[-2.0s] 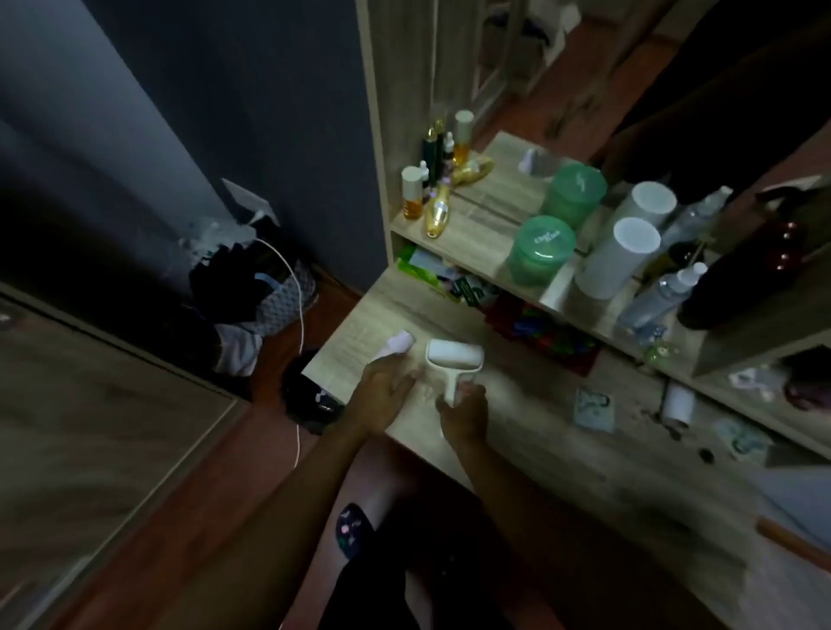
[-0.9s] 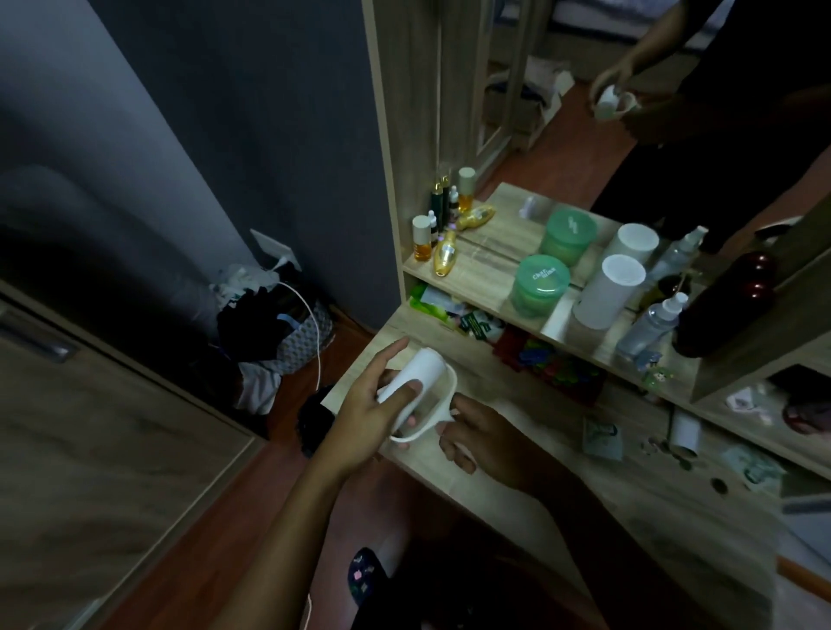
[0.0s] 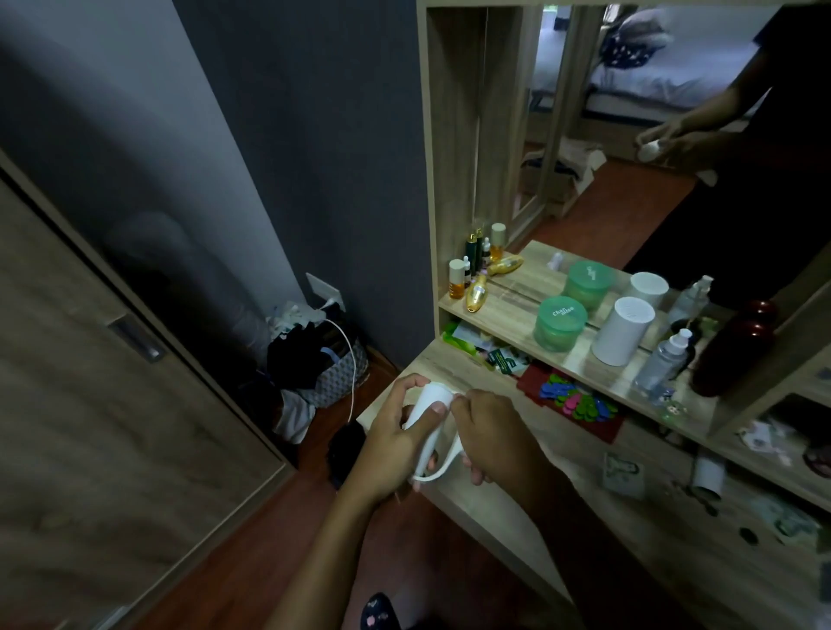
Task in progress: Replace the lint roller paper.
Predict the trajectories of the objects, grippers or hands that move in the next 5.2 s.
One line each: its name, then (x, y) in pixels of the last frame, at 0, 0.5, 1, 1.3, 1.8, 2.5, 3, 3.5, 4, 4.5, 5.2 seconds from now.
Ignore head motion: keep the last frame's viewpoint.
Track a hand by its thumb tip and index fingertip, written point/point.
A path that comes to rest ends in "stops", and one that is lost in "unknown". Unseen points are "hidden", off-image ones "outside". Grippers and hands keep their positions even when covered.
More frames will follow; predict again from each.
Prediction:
white lint roller handle: (456, 444) (453, 451) (478, 411) (453, 393) (450, 374) (502, 412) (493, 427) stops
plain white lint roll core: (427, 418) (421, 425) (445, 381) (420, 362) (421, 353) (453, 381) (463, 391) (466, 391) (461, 401) (463, 401) (453, 401)
round white end cap: hidden hidden hidden hidden hidden hidden hidden hidden hidden (474, 397) (475, 379)
left hand: (443, 403)/(435, 382) (435, 409)/(433, 393) (459, 365)/(457, 348) (430, 346)/(431, 337) (433, 333)/(432, 328) (458, 370)/(453, 370) (472, 377)/(467, 378) (476, 379)/(471, 381) (470, 392)/(462, 395) (473, 394)/(465, 394) (456, 390)/(458, 396)
right hand: (460, 392)/(461, 426) (458, 400)/(456, 424) (469, 450)/(481, 415) (432, 425)/(452, 397) (464, 343)/(463, 361) (525, 400)/(519, 403) (501, 407)/(500, 420) (499, 403)/(499, 406) (473, 390)/(467, 395) (482, 389)/(472, 399) (479, 378)/(480, 386)

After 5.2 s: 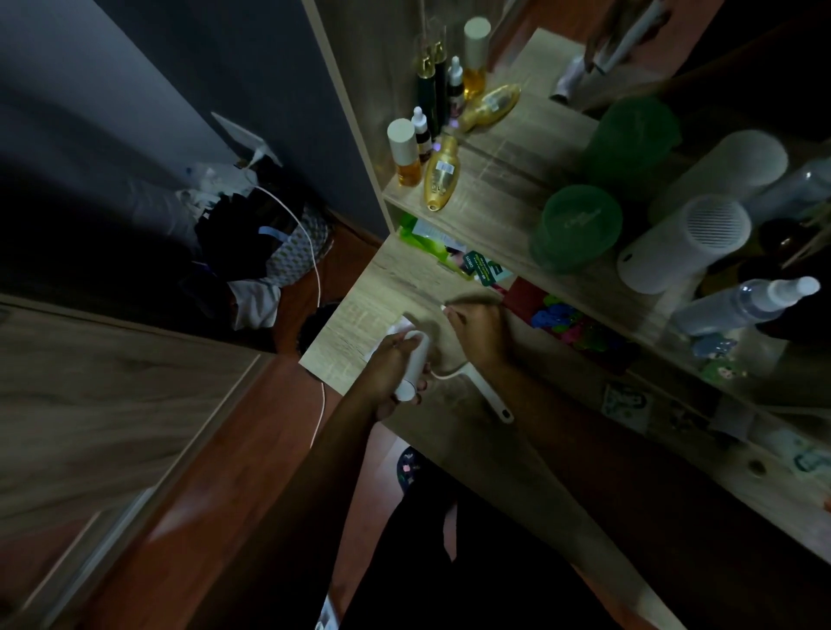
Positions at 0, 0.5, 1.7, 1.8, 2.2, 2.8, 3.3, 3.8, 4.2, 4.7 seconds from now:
plain white lint roll core: (412, 365) (410, 347) (426, 325) (432, 300) (462, 305) (451, 292) stops
lint roller refill roll: (393, 333) (393, 333) (393, 333) (393, 333) (393, 333) (393, 333) (393, 333) (397, 340) (386, 334) (406, 370)
round white end cap: (445, 309) (442, 331) (451, 340) stops
round white end cap: hidden hidden (471, 347) (476, 345) (503, 353) (507, 356) (485, 353) (479, 353) (472, 351) (454, 321)
left hand: (417, 339)/(422, 340) (407, 325)/(411, 328) (446, 313)/(411, 300) (452, 313)/(427, 292) (461, 304)/(471, 288) (428, 290)/(431, 270) (379, 343)/(372, 325) (388, 360)/(383, 348) (385, 344)/(374, 334) (417, 375)/(408, 340)
right hand: (450, 310)/(452, 315) (450, 325)/(450, 321) (462, 357)/(465, 337) (466, 354)/(471, 335) (492, 363)/(499, 347) (498, 363)/(501, 351) (482, 363)/(483, 345) (473, 361)/(475, 344) (467, 363)/(470, 339) (461, 338)/(455, 312)

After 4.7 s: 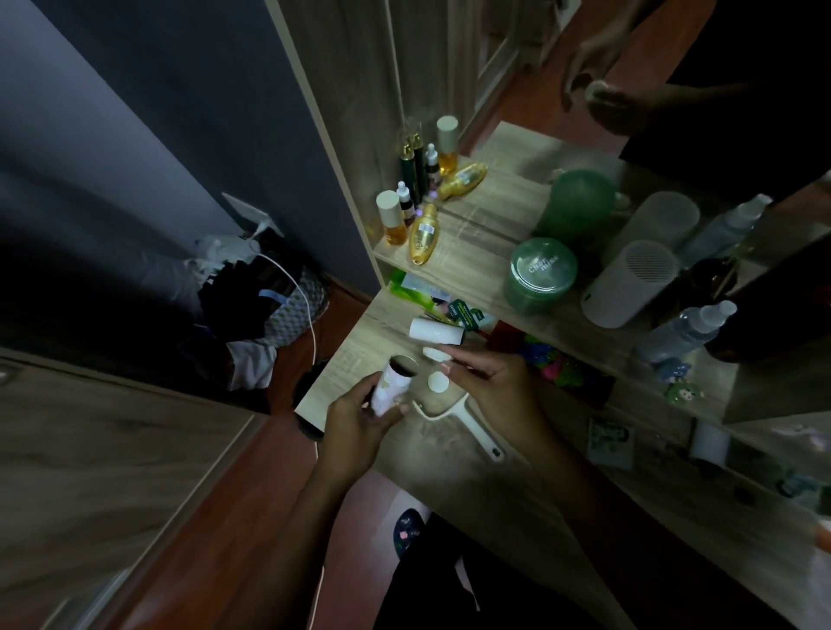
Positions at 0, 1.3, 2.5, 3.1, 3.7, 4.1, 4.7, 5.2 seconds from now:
lint roller refill roll: (392, 386) (408, 401) (411, 389) (419, 393) (483, 383) (483, 384) (454, 370) (425, 381)
round white end cap: (439, 382) (439, 382) (439, 382) (439, 382) (439, 382) (440, 381) (413, 372) (386, 390)
round white end cap: (436, 353) (420, 376) (427, 371) hidden hidden hidden hidden hidden
left hand: (406, 408)/(397, 376) (425, 428)/(422, 417) (422, 414)/(414, 397) (409, 421)/(410, 383) (426, 396)/(415, 369) (447, 390)/(439, 360) (415, 395)/(409, 365) (396, 412)/(381, 375)
right hand: (443, 368)/(436, 345) (432, 391)/(426, 366) (430, 387)/(426, 361) (436, 380)/(437, 382) (512, 394)/(508, 388) (508, 391)/(505, 388) (485, 365)/(481, 359) (459, 371)/(453, 365)

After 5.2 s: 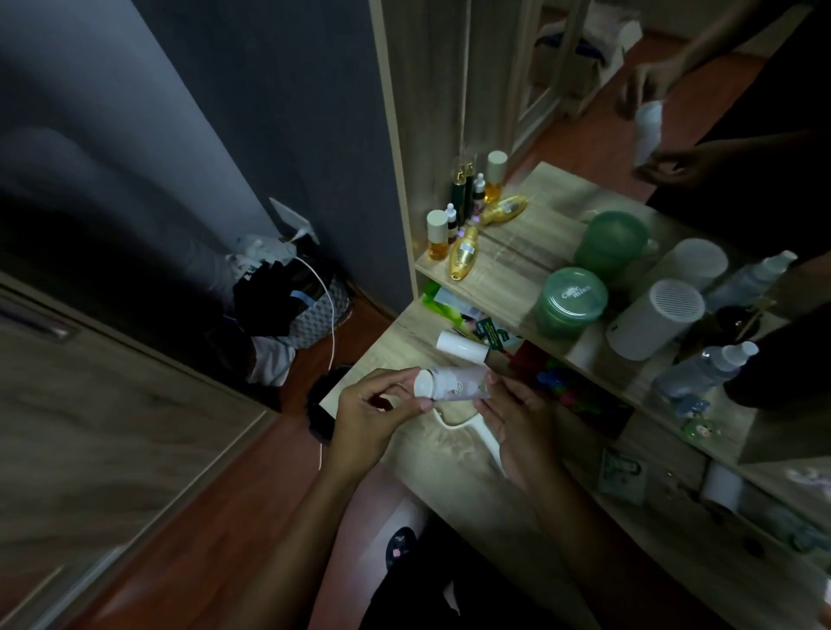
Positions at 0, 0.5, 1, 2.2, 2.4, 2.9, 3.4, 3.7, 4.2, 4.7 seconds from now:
white lint roller handle: (476, 422) (476, 422) (476, 422) (475, 423) (472, 423) (458, 396) (442, 402) (440, 408) (441, 418) (446, 418)
lint roller refill roll: (457, 383) (451, 383) (447, 382) (406, 387) (405, 385) (389, 377) (394, 382) (399, 387) (400, 394) (407, 393)
left hand: (431, 405)/(419, 371) (417, 392)/(411, 381) (415, 424)/(425, 406) (425, 402)/(405, 384) (422, 399)/(404, 383) (400, 386)/(393, 376) (403, 399)/(398, 383) (403, 405)/(405, 384) (404, 406)/(411, 390) (410, 405)/(417, 394)
right hand: (489, 378)/(484, 373) (483, 372)/(479, 362) (471, 362)/(471, 341) (471, 400)/(493, 412) (465, 406)/(491, 418) (453, 378)/(459, 395) (426, 385)/(442, 387) (423, 389)/(433, 381) (423, 398)/(434, 389) (427, 396)/(439, 391)

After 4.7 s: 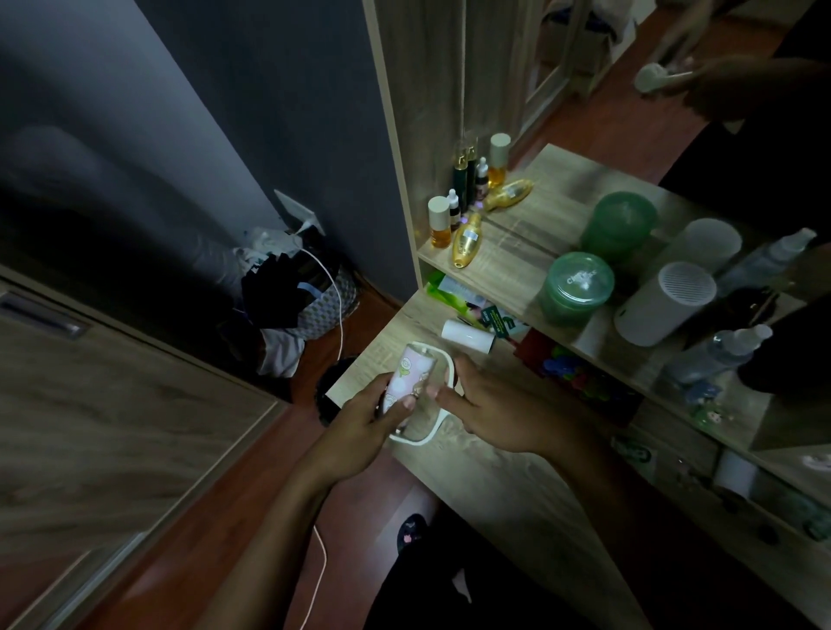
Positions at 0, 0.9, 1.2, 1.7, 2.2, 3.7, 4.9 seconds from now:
white lint roller handle: (447, 407) (443, 414) (441, 413) (446, 407) (459, 398) (471, 382) (310, 402)
lint roller refill roll: (408, 382) (415, 389) (415, 390) (422, 390) (431, 379) (435, 348) (284, 343)
left hand: (411, 394)/(418, 383) (421, 398)/(425, 389) (423, 399)/(427, 391) (433, 389)/(436, 384) (434, 381)/(446, 391) (438, 377)/(426, 339) (269, 369)/(256, 359)
right hand: (427, 385)/(441, 380) (429, 400)/(449, 392) (425, 400)/(445, 389) (452, 385)/(443, 373) (439, 367)/(475, 394) (466, 352)/(467, 372) (314, 362)/(310, 369)

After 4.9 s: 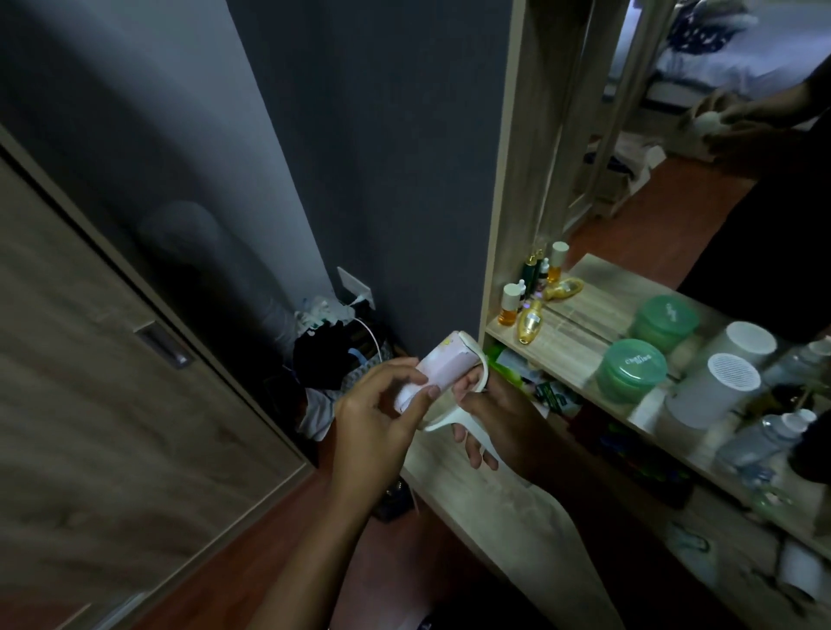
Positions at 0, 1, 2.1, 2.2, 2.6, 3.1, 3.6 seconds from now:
white lint roller handle: (461, 416) (406, 413) (528, 433) (534, 440) (540, 467) stops
plain white lint roll core: (528, 405) (528, 405) (528, 405) (528, 405) (528, 405) (528, 405) (500, 406)
lint roller refill roll: (438, 372) (395, 370) (515, 408) (517, 415) (521, 450) (520, 462) (520, 462)
pink patterned wrapper: hidden hidden (488, 389) (478, 400) (478, 411) (477, 417) (462, 423)
left hand: (431, 388)/(425, 378) (370, 373)/(371, 378) (450, 363)/(450, 376) (452, 372)/(451, 390) (459, 400)/(468, 414) (463, 406)/(463, 426) (446, 414)/(444, 432)
right hand: (456, 390)/(451, 395) (410, 385)/(412, 399) (525, 412)/(528, 436) (534, 422)/(532, 442) (540, 457)/(536, 469) (537, 450)/(546, 445) (509, 435)/(504, 410)

